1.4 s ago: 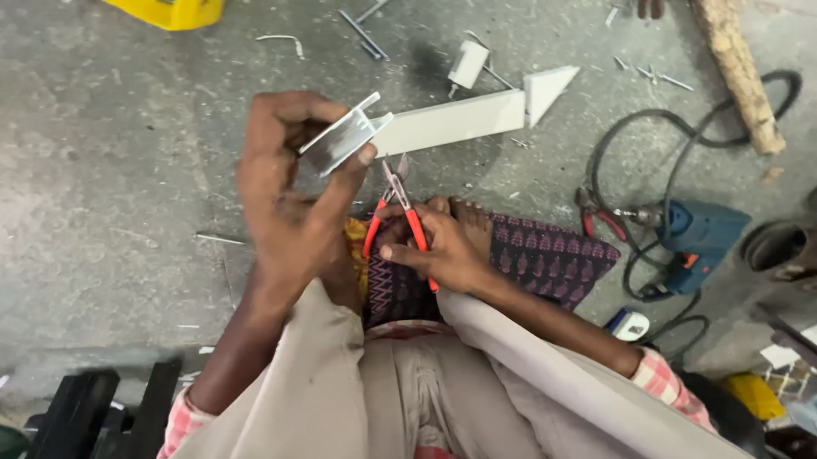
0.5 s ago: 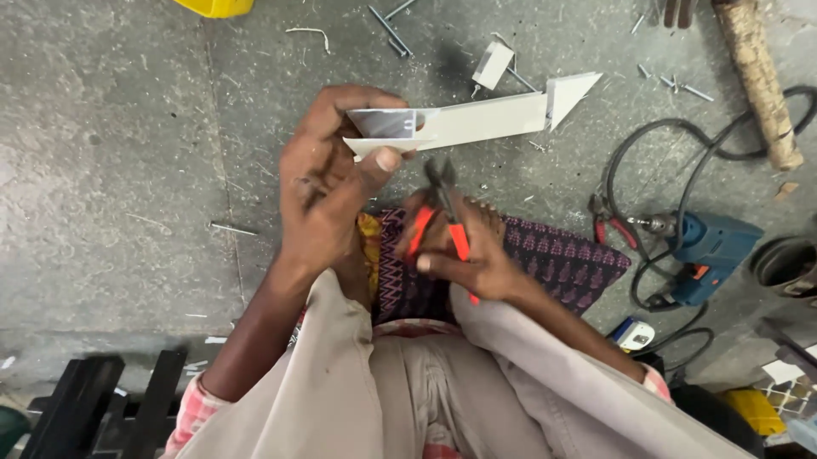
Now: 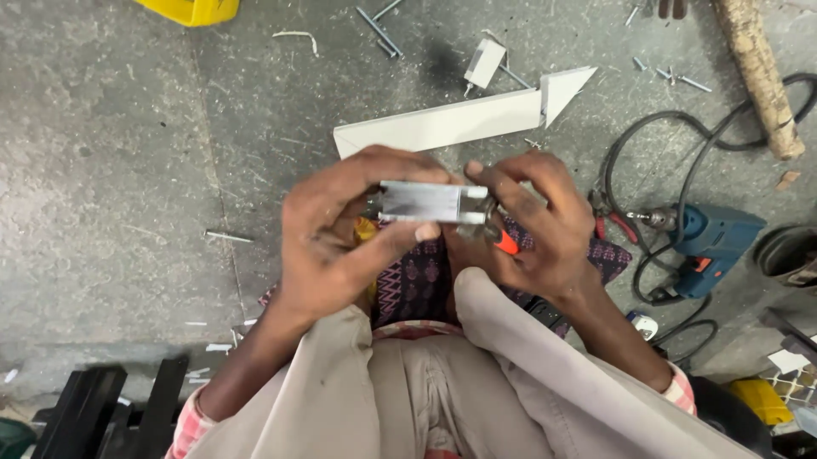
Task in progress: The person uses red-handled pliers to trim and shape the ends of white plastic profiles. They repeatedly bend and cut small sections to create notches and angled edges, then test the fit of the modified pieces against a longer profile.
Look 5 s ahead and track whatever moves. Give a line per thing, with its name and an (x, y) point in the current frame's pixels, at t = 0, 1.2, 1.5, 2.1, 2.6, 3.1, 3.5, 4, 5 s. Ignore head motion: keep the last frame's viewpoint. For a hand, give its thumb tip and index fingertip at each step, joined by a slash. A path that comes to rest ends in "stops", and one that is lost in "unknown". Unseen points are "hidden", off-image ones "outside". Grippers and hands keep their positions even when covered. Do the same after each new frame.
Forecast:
red-handled pliers: (495, 233) (493, 238) (491, 234) (489, 242) (481, 234) (483, 260) (480, 272) (474, 237) (475, 227)
short angled white profile piece: (429, 204) (436, 238) (429, 226) (443, 228) (429, 210) (428, 218) (427, 235) (421, 200) (428, 194)
left hand: (425, 230)/(430, 180) (432, 270)/(440, 213) (433, 256)/(442, 201) (438, 261)/(449, 203) (427, 242)/(433, 192) (422, 243)/(439, 202) (422, 258)/(438, 220) (419, 227)/(421, 181) (429, 219)/(434, 179)
right hand: (483, 213)/(479, 167) (491, 220)/(496, 200) (485, 217)/(488, 199) (479, 227)/(485, 208) (476, 232)/(475, 218) (458, 267)/(459, 236) (460, 282)/(462, 255) (455, 238)/(462, 230) (456, 233)/(452, 219)

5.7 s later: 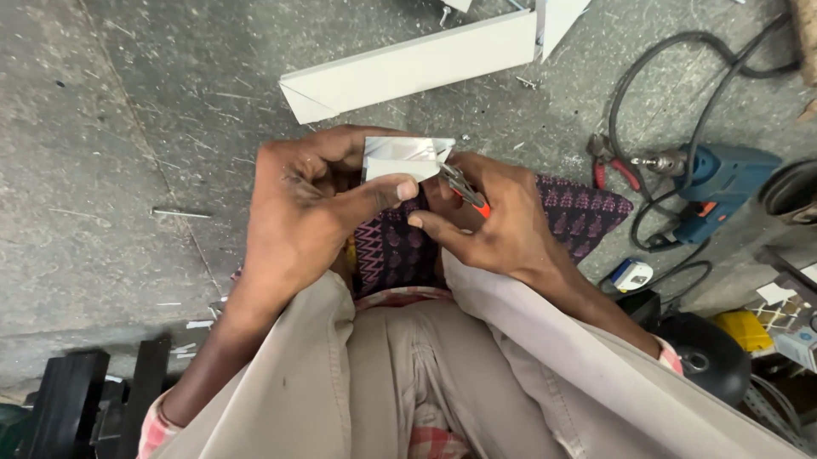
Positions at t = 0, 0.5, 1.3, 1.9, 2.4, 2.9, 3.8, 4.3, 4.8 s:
red-handled pliers: (466, 190) (465, 192) (455, 195) (447, 151) (467, 114) (473, 140) (471, 136) (473, 121) (482, 139)
short angled white profile piece: (405, 158) (411, 168) (392, 162) (376, 128) (389, 102) (409, 121) (400, 121) (390, 136) (390, 121)
left hand: (403, 184)/(416, 142) (412, 194)/(417, 152) (389, 182)/(401, 152) (384, 151)/(379, 125) (396, 118)/(397, 95) (407, 146)/(406, 101) (397, 145)/(398, 112) (393, 133)/(412, 123) (398, 145)/(401, 106)
right hand: (416, 220)/(443, 183) (410, 193)/(444, 200) (424, 200)/(424, 176) (431, 141)/(457, 157) (472, 115)/(493, 105) (460, 135)/(477, 104) (462, 133)/(489, 128) (499, 70)/(512, 94) (452, 143)/(470, 120)

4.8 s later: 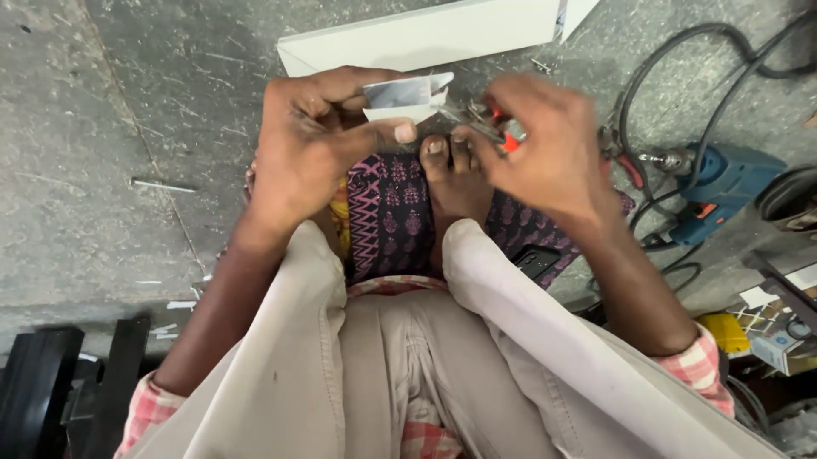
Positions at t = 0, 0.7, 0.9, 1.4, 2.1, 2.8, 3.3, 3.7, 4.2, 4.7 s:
red-handled pliers: (495, 128) (479, 135) (476, 138) (482, 147) (463, 130) (479, 126) (475, 126) (477, 146) (488, 148) (489, 147)
short angled white profile piece: (405, 99) (408, 115) (405, 115) (422, 137) (403, 103) (397, 131) (394, 112) (417, 118) (413, 128) (420, 120)
left hand: (412, 126)/(416, 84) (412, 148)/(418, 95) (406, 144)/(410, 92) (418, 168)/(435, 118) (401, 118)/(415, 85) (405, 124)/(422, 126) (414, 128)/(413, 90) (422, 169)/(441, 73) (420, 179)/(428, 35) (424, 147)/(421, 49)
right hand: (464, 130)/(484, 106) (460, 130)/(477, 119) (450, 144)/(469, 111) (462, 138)/(474, 122) (417, 147)/(457, 158) (499, 78)/(513, 104) (483, 126)/(482, 92) (444, 183)/(447, 151) (475, 161)/(495, 117) (481, 149)/(508, 115)

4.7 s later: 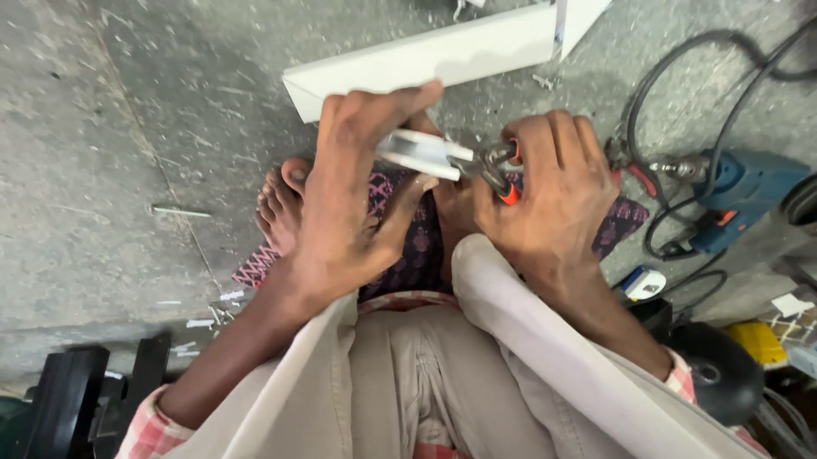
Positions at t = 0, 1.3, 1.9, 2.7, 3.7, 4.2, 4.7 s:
red-handled pliers: (493, 167) (468, 173) (478, 187) (471, 197) (469, 213) (473, 204) (471, 193)
short angled white profile piece: (421, 153) (411, 187) (413, 207) (419, 203) (423, 219) (424, 216) (416, 200)
left hand: (427, 175)/(419, 90) (334, 154)/(358, 165) (321, 159)/(365, 180) (331, 137)/(366, 179) (339, 147)/(376, 187) (350, 148)/(373, 182) (333, 117)/(370, 168)
right hand: (486, 169)/(511, 136) (462, 184)/(492, 125) (486, 189)/(502, 132) (459, 196)/(480, 169) (481, 209)/(499, 151) (476, 207)/(503, 165) (466, 189)/(479, 153)

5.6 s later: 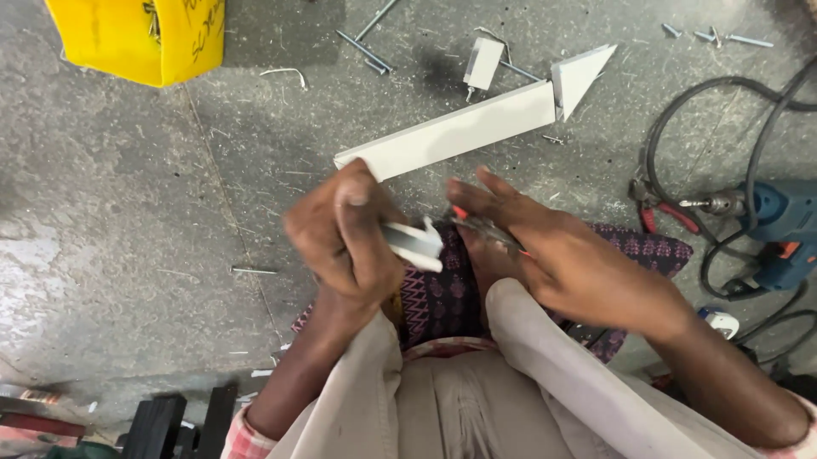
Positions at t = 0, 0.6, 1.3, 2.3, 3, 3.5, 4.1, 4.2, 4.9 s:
red-handled pliers: (488, 229) (513, 221) (484, 275) (495, 274) (493, 264) (485, 249) (451, 202) (447, 189) (437, 196)
short angled white profile piece: (414, 245) (381, 269) (408, 264) (437, 287) (428, 252) (424, 231) (400, 186) (397, 175) (384, 181)
left hand: (343, 183)/(387, 226) (299, 200)/(394, 242) (339, 213)/(388, 228) (402, 230)/(396, 246) (393, 161)/(414, 211) (374, 146)/(393, 197) (336, 113)/(364, 169) (332, 106)/(360, 165) (329, 115)/(365, 165)
right hand: (532, 255)/(466, 197) (539, 268)/(452, 209) (480, 293)/(453, 241) (507, 278)/(458, 233) (469, 276)/(464, 209) (468, 267)/(460, 196) (465, 213)/(447, 160) (464, 202)/(435, 145) (437, 219)/(412, 152)

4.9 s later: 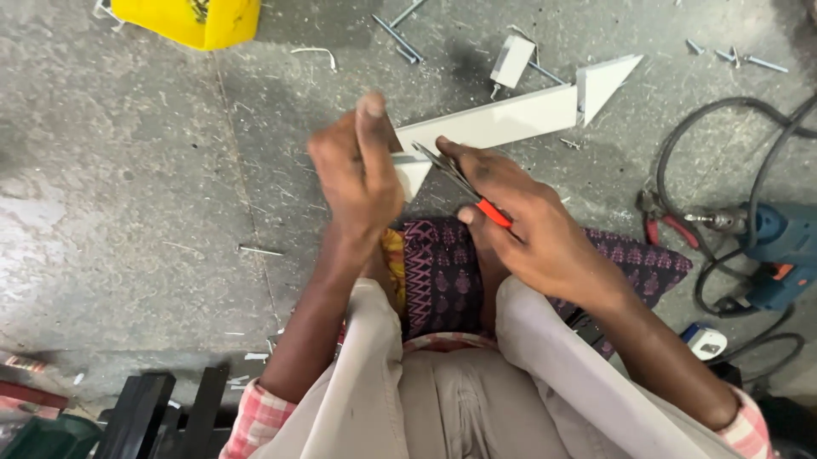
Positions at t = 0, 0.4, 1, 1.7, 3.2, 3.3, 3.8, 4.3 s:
red-handled pliers: (466, 189) (462, 181) (551, 274) (571, 241) (523, 224) (533, 205) (519, 249) (618, 166)
short angled white profile piece: (410, 172) (406, 186) (392, 223) (410, 256) (446, 222) (456, 196) (442, 228) (397, 216)
left hand: (367, 101)/(390, 155) (351, 132)/(375, 164) (369, 130)/(397, 214) (374, 168)/(412, 234) (413, 138)/(405, 200) (418, 120)/(407, 183) (414, 140)/(430, 201) (359, 136)/(386, 201)
right hand: (462, 212)/(449, 144) (471, 212)/(454, 145) (566, 277)/(518, 207) (548, 260)/(508, 231) (547, 230)/(553, 218) (563, 211)/(573, 197) (515, 266)/(530, 257) (595, 189)/(541, 145)

